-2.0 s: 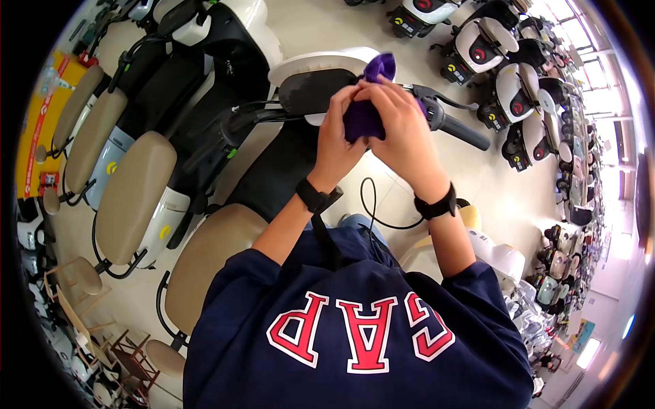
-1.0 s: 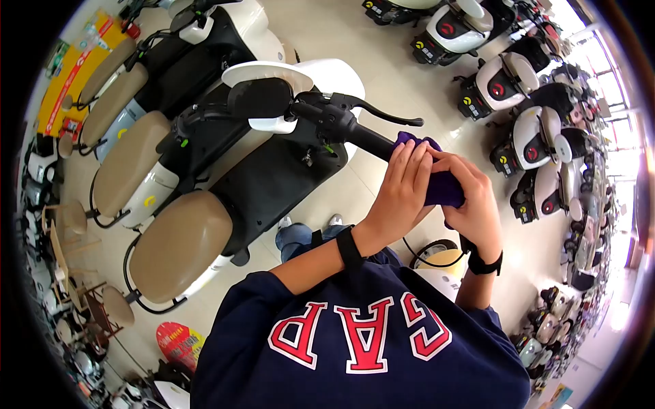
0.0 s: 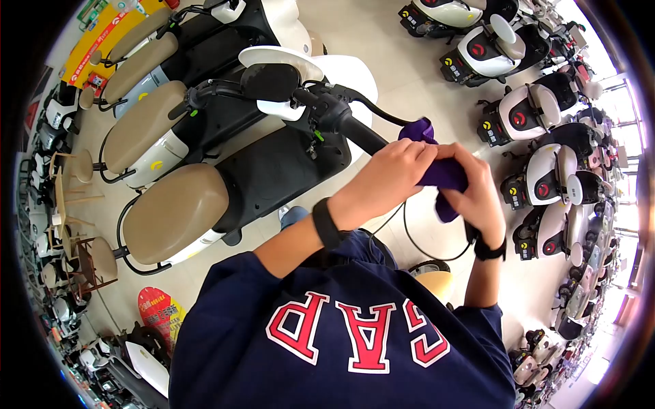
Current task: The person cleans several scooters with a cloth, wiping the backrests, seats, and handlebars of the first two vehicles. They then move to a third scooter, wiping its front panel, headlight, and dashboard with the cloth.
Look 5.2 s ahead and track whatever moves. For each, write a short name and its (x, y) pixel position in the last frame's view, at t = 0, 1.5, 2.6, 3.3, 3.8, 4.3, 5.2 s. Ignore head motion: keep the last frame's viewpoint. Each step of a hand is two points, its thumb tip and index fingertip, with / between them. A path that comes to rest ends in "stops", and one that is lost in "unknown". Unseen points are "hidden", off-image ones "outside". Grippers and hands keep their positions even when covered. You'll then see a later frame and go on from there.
purple cloth: (438, 169) (218, 147) (163, 103) (170, 115) (187, 89) (184, 94) (159, 112)
left hand: (413, 189)/(429, 151) (221, 145)/(213, 126) (165, 118)/(157, 91) (171, 137)/(163, 123) (182, 95)/(183, 73) (172, 112)/(172, 98) (161, 117)/(156, 95)
right hand: (449, 187)/(438, 157) (225, 157)/(203, 130) (171, 120)/(158, 100) (165, 131)/(157, 121) (185, 94)/(184, 79) (176, 108)/(173, 98) (166, 117)/(153, 99)

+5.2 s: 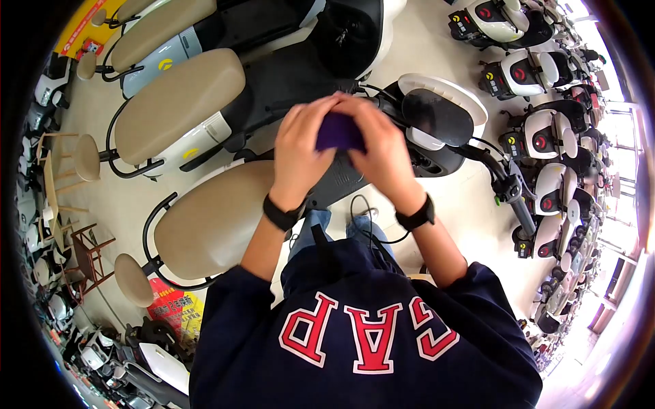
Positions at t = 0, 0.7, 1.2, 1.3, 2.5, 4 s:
purple cloth: (339, 132) (378, 110) (397, 201) (402, 200) (447, 163) (493, 146)
left hand: (329, 136)/(336, 102) (357, 137)/(373, 106) (383, 205)/(393, 185) (390, 203)/(400, 183) (444, 182)/(456, 160) (482, 158)/(492, 138)
right hand: (351, 144)/(339, 110) (379, 151)/(384, 107) (401, 206)/(399, 188) (407, 205)/(405, 186) (451, 178)/(451, 165) (488, 166)/(496, 153)

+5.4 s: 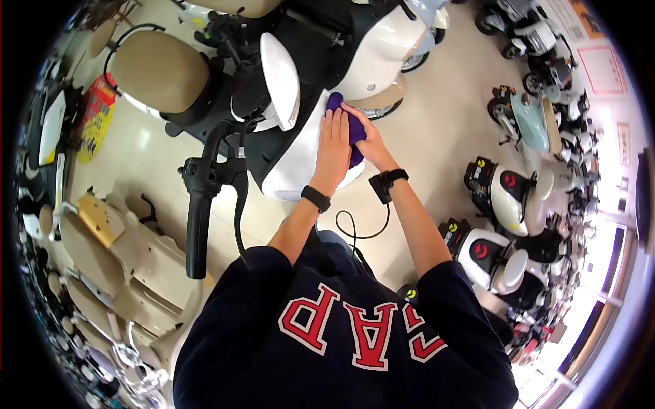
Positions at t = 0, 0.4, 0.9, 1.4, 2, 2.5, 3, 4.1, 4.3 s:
purple cloth: (350, 128) (316, 149) (343, 107) (351, 121) (356, 117) (349, 108) (349, 108) (364, 131) (365, 131)
left hand: (345, 146)/(345, 113) (310, 187)/(299, 152) (344, 118)/(340, 92) (355, 148)/(349, 118) (359, 137)/(356, 113) (350, 122)/(344, 100) (348, 122)/(344, 96) (366, 144)/(367, 125) (366, 153)/(369, 128)
right hand: (356, 142)/(343, 107) (329, 172)/(298, 151) (351, 116)/(338, 90) (365, 141)/(347, 114) (369, 133)/(353, 109) (361, 122)/(345, 98) (354, 118)/(338, 94) (367, 149)/(358, 124) (369, 150)/(357, 120)

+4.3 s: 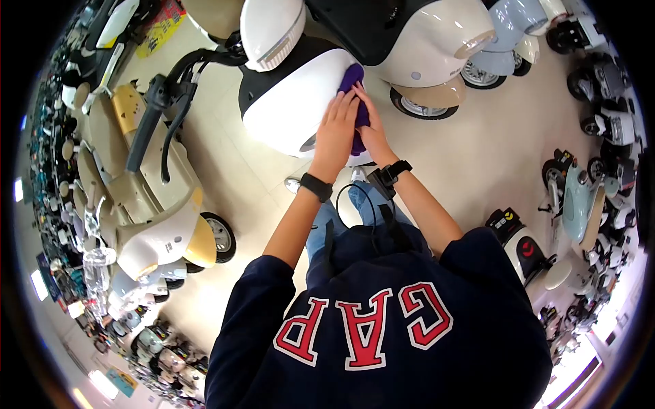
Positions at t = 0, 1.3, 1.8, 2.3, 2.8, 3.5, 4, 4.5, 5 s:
purple cloth: (356, 102) (280, 161) (265, 141) (232, 207) (175, 254) (124, 272) (127, 276) (124, 278) (120, 273)
left hand: (348, 126)/(357, 99) (291, 183)/(278, 164) (279, 175)/(257, 152) (231, 220)/(227, 208) (179, 263)/(170, 256) (135, 280)/(123, 276) (140, 285)/(130, 282) (136, 284)/(122, 279) (131, 280)/(116, 276)
right hand: (356, 126)/(352, 87) (290, 170)/(267, 168) (282, 155)/(244, 146) (239, 206)/(229, 202) (179, 255)/(170, 253) (132, 273)/(119, 276) (134, 281)/(125, 283) (136, 281)/(121, 280) (131, 276)/(116, 274)

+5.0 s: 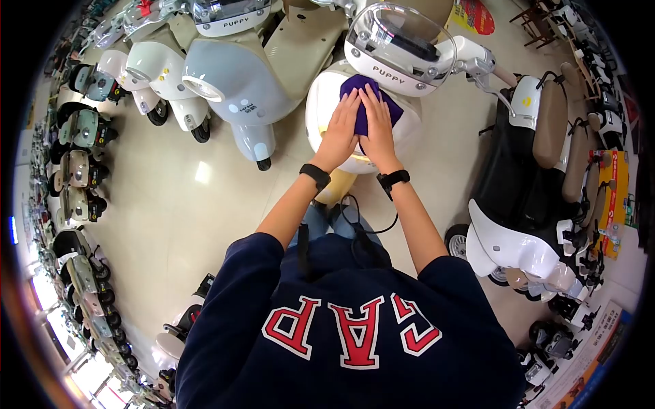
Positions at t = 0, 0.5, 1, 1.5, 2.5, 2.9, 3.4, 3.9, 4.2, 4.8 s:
purple cloth: (366, 104) (363, 104) (335, 94) (324, 110) (395, 121) (405, 136) (395, 148) (361, 113) (332, 108) (345, 112)
left hand: (354, 133)/(362, 96) (344, 135)/(356, 98) (320, 119)/(318, 82) (314, 136)/(313, 108) (386, 150)/(407, 119) (390, 160)/(410, 146) (375, 167)/(398, 156) (343, 145)/(351, 110) (318, 137)/(310, 114) (336, 145)/(338, 106)
right hand: (361, 129)/(361, 91) (359, 133)/(357, 94) (319, 108)/(316, 76) (305, 117)/(301, 103) (390, 146)/(409, 118) (384, 156)/(405, 147) (369, 173)/(397, 152) (358, 140)/(351, 103) (318, 124)/(310, 104) (352, 140)/(338, 103)

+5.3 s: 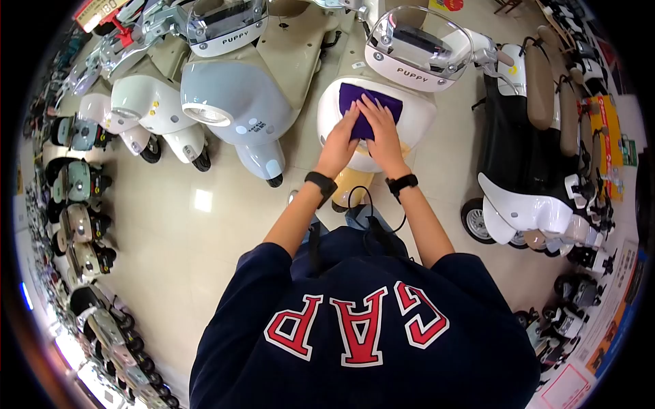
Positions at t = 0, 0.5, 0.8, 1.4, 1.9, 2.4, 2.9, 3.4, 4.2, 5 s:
purple cloth: (367, 109) (295, 175) (246, 172) (194, 93) (184, 78) (181, 83) (187, 87) (196, 110) (203, 75) (250, 96)
left hand: (354, 139)/(357, 105) (287, 178)/(294, 161) (238, 177)/(242, 161) (201, 126)/(189, 97) (185, 107)/(174, 86) (183, 117)/(174, 89) (188, 109)/(184, 95) (196, 136)/(198, 125) (205, 90)/(203, 67) (237, 121)/(248, 101)
right hand: (367, 136)/(359, 103) (294, 176)/(291, 160) (244, 174)/(241, 160) (205, 118)/(182, 94) (184, 97)/(168, 81) (183, 106)/(165, 87) (177, 100)/(175, 93) (190, 124)/(190, 121) (212, 97)/(200, 67) (237, 128)/(255, 106)

